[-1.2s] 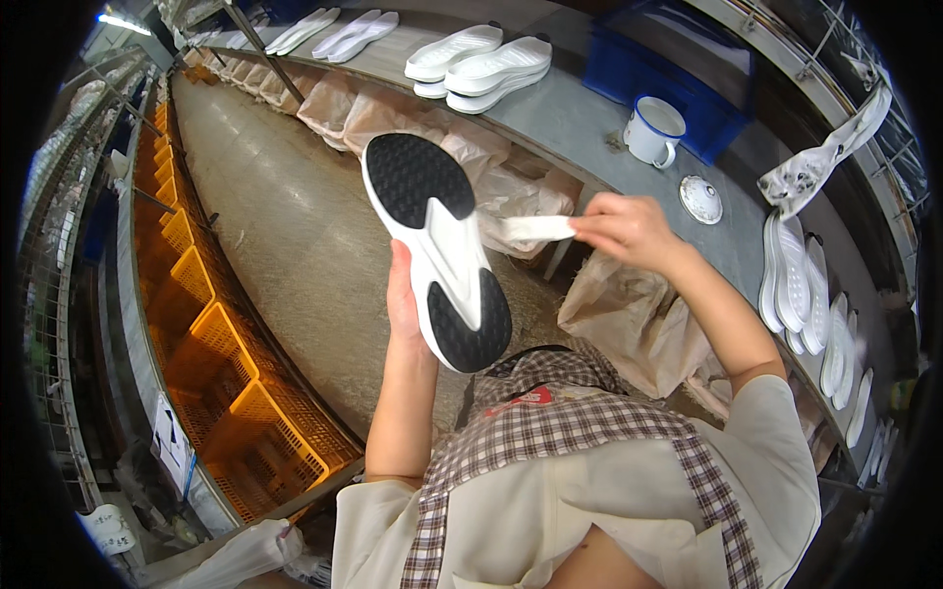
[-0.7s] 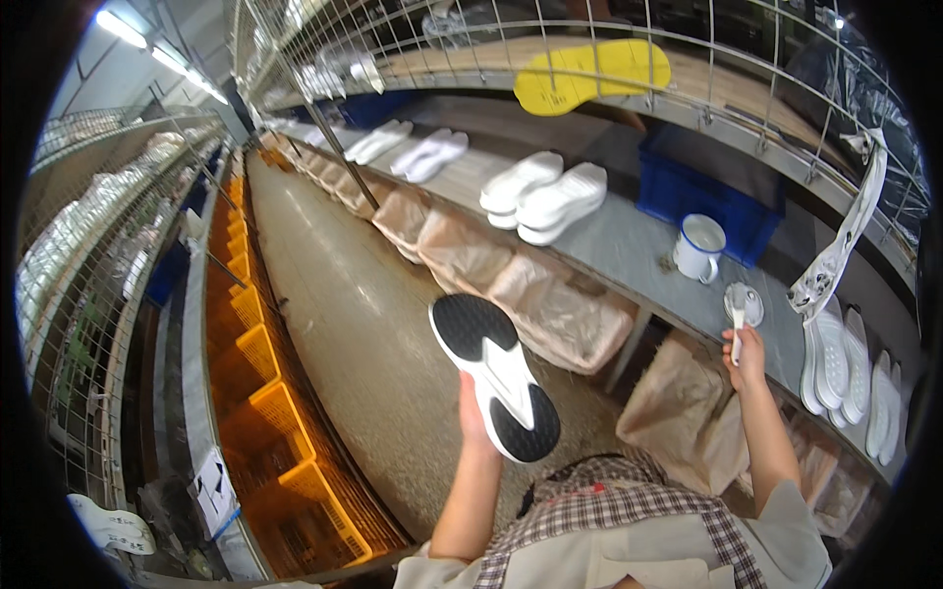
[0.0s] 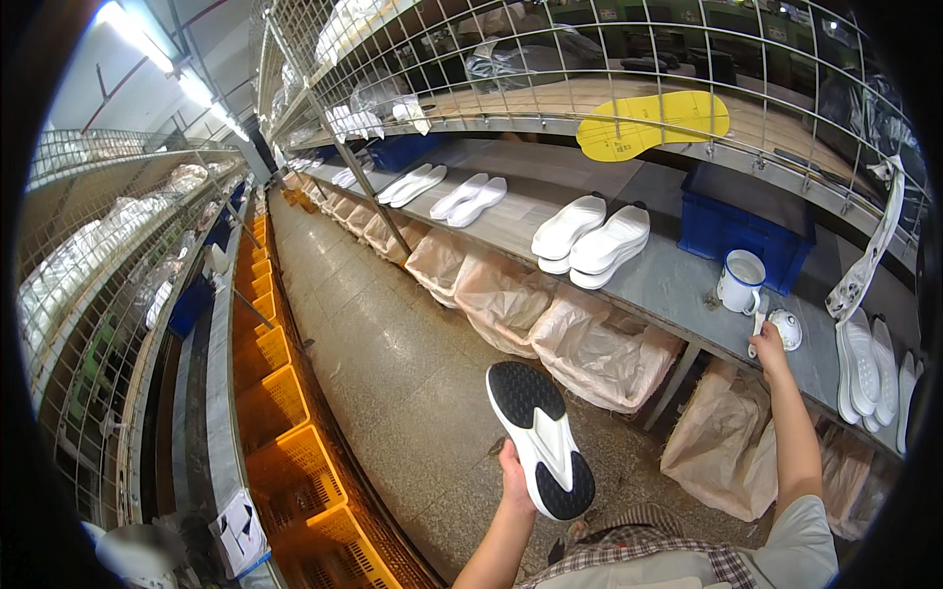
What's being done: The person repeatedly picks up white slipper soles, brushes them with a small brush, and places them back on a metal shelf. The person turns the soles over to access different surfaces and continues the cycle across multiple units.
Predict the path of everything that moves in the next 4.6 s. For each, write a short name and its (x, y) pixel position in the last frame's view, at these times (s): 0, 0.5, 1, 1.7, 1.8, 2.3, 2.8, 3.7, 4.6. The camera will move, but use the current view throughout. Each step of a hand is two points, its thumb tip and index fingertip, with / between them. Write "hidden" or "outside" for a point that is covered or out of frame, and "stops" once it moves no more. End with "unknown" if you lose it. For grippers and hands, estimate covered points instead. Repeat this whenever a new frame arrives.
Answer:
white shoe sole with black tread: (539, 439) (669, 466) hidden hidden hidden hidden hidden hidden hidden
left hand: (508, 438)/(543, 418) (641, 461)/(658, 450) unknown
right hand: (752, 338)/(758, 321) (725, 524)/(725, 515) unknown

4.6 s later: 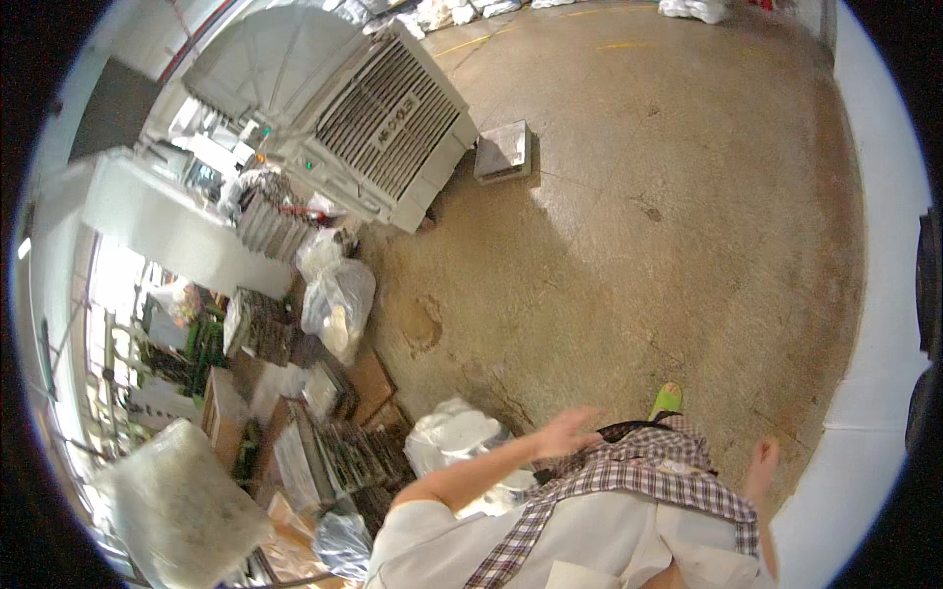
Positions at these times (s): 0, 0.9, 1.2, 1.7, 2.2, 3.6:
left hand: (598, 438)/(602, 410) (593, 200)/(594, 220) (584, 134)/(588, 150) (554, 93)/(559, 101) (511, 63)/(517, 70) (443, 53)/(446, 56)
right hand: (760, 443)/(759, 447) (747, 216)/(754, 222) (708, 124)/(708, 126) (618, 44)/(619, 46) (621, 56)/(623, 57) (429, 25)/(431, 28)

